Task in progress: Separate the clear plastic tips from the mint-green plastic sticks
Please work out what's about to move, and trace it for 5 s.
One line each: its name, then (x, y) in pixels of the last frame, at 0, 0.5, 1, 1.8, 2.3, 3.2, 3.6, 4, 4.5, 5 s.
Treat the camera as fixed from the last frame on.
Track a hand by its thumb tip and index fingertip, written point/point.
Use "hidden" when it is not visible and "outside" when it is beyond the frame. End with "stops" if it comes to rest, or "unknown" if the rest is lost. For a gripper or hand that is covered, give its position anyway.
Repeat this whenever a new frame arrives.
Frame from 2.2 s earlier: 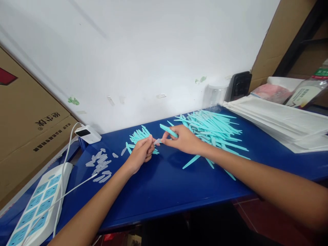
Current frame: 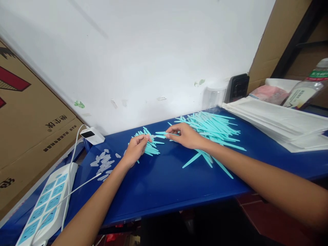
mint-green plastic stick: hidden hidden hidden hidden (176, 131) (164, 137) (165, 140) (165, 142) hidden hidden
clear plastic tip: (153, 137) (157, 142) (159, 144) hidden hidden hidden hidden hidden hidden hidden
clear plastic tip: hidden hidden hidden hidden hidden (153, 137) (157, 141) (158, 143) hidden hidden
left hand: (150, 135)/(151, 143) (157, 141)/(156, 149) (158, 143)/(158, 149) (148, 134)/(151, 138) (149, 140)/(153, 138) (152, 138)/(155, 141) (156, 142)/(154, 146) (159, 143)/(156, 148) (139, 147)/(141, 132) (149, 139)/(148, 130)
right hand: (165, 136)/(166, 138) (165, 139)/(165, 140) (165, 140)/(164, 141) (191, 119)/(191, 120) (175, 130)/(176, 134) (169, 137)/(166, 141) (169, 141)/(167, 141) (168, 143)/(166, 140) (185, 127)/(183, 125) (165, 149)/(157, 148)

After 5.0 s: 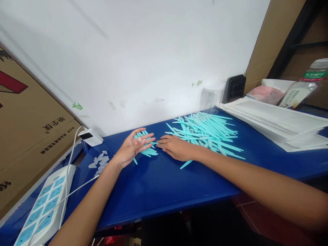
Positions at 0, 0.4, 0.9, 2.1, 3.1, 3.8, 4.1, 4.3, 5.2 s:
mint-green plastic stick: hidden (162, 131) (159, 132) (153, 140) (167, 126) hidden hidden hidden hidden
clear plastic tip: hidden hidden hidden hidden hidden hidden (125, 149) (126, 144) (136, 141)
left hand: (147, 141)/(146, 131) (141, 132)/(145, 138) (138, 131)/(144, 138) (144, 134)/(150, 140) (135, 130)/(138, 133) (128, 152)/(120, 153) (130, 151)/(125, 153) (131, 146)/(125, 150) (123, 138)/(121, 141)
right hand: (164, 150)/(155, 149) (168, 128)/(165, 131) (166, 123)/(168, 129) (162, 131)/(163, 136) (173, 115)/(176, 122) (180, 121)/(181, 125) (172, 128)/(174, 132) (166, 139)/(166, 142) (145, 151)/(148, 148)

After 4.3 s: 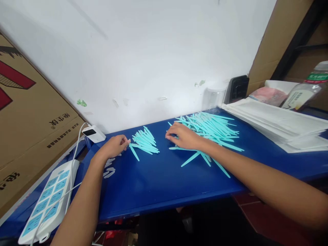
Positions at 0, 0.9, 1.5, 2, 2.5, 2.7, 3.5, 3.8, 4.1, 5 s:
small bunch of mint-green plastic sticks: hidden (142, 143) (164, 130) (165, 130) (166, 129) (165, 130) (166, 128) (180, 119) (187, 118) (169, 125)
clear plastic tip: (129, 141) (138, 138) (145, 136) (150, 135) (151, 137) (153, 137) hidden hidden hidden hidden
clear plastic tip: hidden hidden hidden hidden hidden hidden hidden hidden (119, 153) (142, 133)
left hand: (133, 143)/(127, 147) (126, 135)/(124, 139) (146, 136)/(147, 137) (150, 138)/(152, 136) (149, 136)/(151, 140) (150, 136)/(150, 141) (147, 136)/(145, 140) (133, 139)/(131, 140) (121, 150)/(118, 148) (142, 136)/(142, 134)
right hand: (168, 137)/(167, 140) (147, 148)/(150, 146) (170, 131)/(177, 137) (171, 129)/(181, 136) (173, 128)/(182, 134) (171, 129)/(180, 135) (172, 127)/(180, 133) (186, 118)/(190, 123) (192, 118)/(195, 121) (175, 126)/(180, 134)

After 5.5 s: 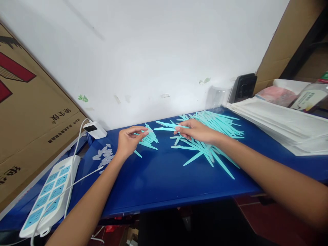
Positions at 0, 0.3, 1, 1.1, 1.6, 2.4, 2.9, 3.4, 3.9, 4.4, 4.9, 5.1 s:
small bunch of mint-green plastic sticks: (169, 126) (169, 126) (169, 127) (168, 128) (169, 133) (189, 120) (185, 120) (181, 121) (180, 122) (177, 124) (170, 128) (169, 130)
clear plastic tip: (149, 130) (151, 130) (152, 131) (154, 132) (158, 137) hidden hidden hidden hidden hidden hidden hidden
clear plastic tip: hidden hidden hidden hidden hidden hidden hidden (129, 157) (129, 157) (131, 156) (141, 155) (145, 154)
left hand: (149, 133)/(148, 130) (149, 133)/(149, 130) (150, 133)/(150, 130) (151, 134)/(152, 132) (156, 139)/(157, 138) (122, 145)/(122, 142) (111, 155)/(108, 149) (122, 147)/(117, 145) (128, 150)/(128, 151) (136, 156)/(131, 156) (145, 133)/(145, 137) (147, 133)/(146, 135)
right hand: (174, 129)/(176, 136) (175, 129)/(177, 136) (176, 128)/(177, 135) (175, 129)/(176, 137) (172, 135)/(174, 141) (193, 121)/(198, 125) (190, 121)/(197, 126) (185, 123)/(192, 129) (185, 123)/(193, 129) (181, 125)/(187, 132) (177, 130)/(176, 137) (176, 132)/(175, 139)

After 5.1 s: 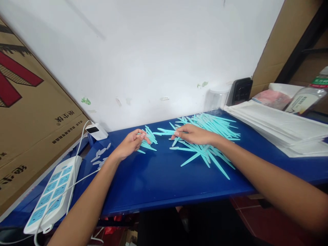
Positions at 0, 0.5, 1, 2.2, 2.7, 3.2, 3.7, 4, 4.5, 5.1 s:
small bunch of mint-green plastic sticks: (168, 132) (165, 135) (165, 134) (168, 127) (169, 135) (168, 142) (169, 142) (167, 146) (164, 139) (158, 149)
clear plastic tip: (144, 155) (153, 153) (153, 153) (154, 154) (154, 149) (152, 137) (155, 137) (159, 141) (153, 131) hidden
left hand: (146, 135)/(146, 137) (149, 135)/(147, 139) (148, 133)/(148, 136) (154, 154)/(154, 150) (154, 148)/(152, 150) (151, 138)/(150, 136) (152, 139)/(151, 135) (156, 143)/(157, 139) (151, 132)/(155, 128) (149, 131)/(157, 127)
right hand: (174, 133)/(173, 141) (172, 136)/(172, 145) (173, 135)/(171, 143) (173, 128)/(181, 136) (172, 134)/(175, 139) (172, 137)/(174, 145) (172, 137)/(174, 146) (171, 141)/(172, 149) (169, 137)/(169, 144) (163, 149)/(173, 154)

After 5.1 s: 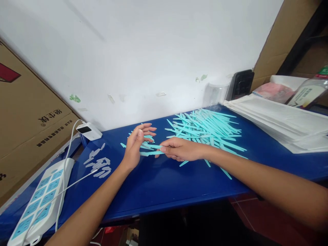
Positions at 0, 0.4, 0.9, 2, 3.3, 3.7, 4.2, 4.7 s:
small white device with black screen: (89, 131) (89, 131) (89, 131) (89, 131) (89, 131) (89, 131) (87, 134) (87, 148)
white charging cable: (64, 174) (64, 174) (64, 174) (64, 174) (64, 174) (64, 174) (36, 174) (40, 214)
small bunch of mint-green plastic sticks: (154, 150) (154, 151) (186, 120) hidden hidden hidden hidden hidden
handful of mint-green plastic sticks: hidden hidden hidden (139, 133) (167, 126) (166, 126) (167, 125) (168, 123)
left hand: (143, 131)/(153, 126) (146, 134)/(156, 127) (128, 135)/(131, 133) (116, 138)/(114, 139) (108, 156)/(107, 145) (97, 174)/(96, 166) (74, 183)/(79, 175) (98, 159)/(93, 152)
right hand: (159, 150)/(170, 155) (159, 149)/(172, 154) (193, 123)/(195, 125) (142, 138)/(147, 133) (169, 127)/(175, 131) (169, 128)/(176, 131) (168, 127)/(175, 132) (170, 125)/(174, 129)

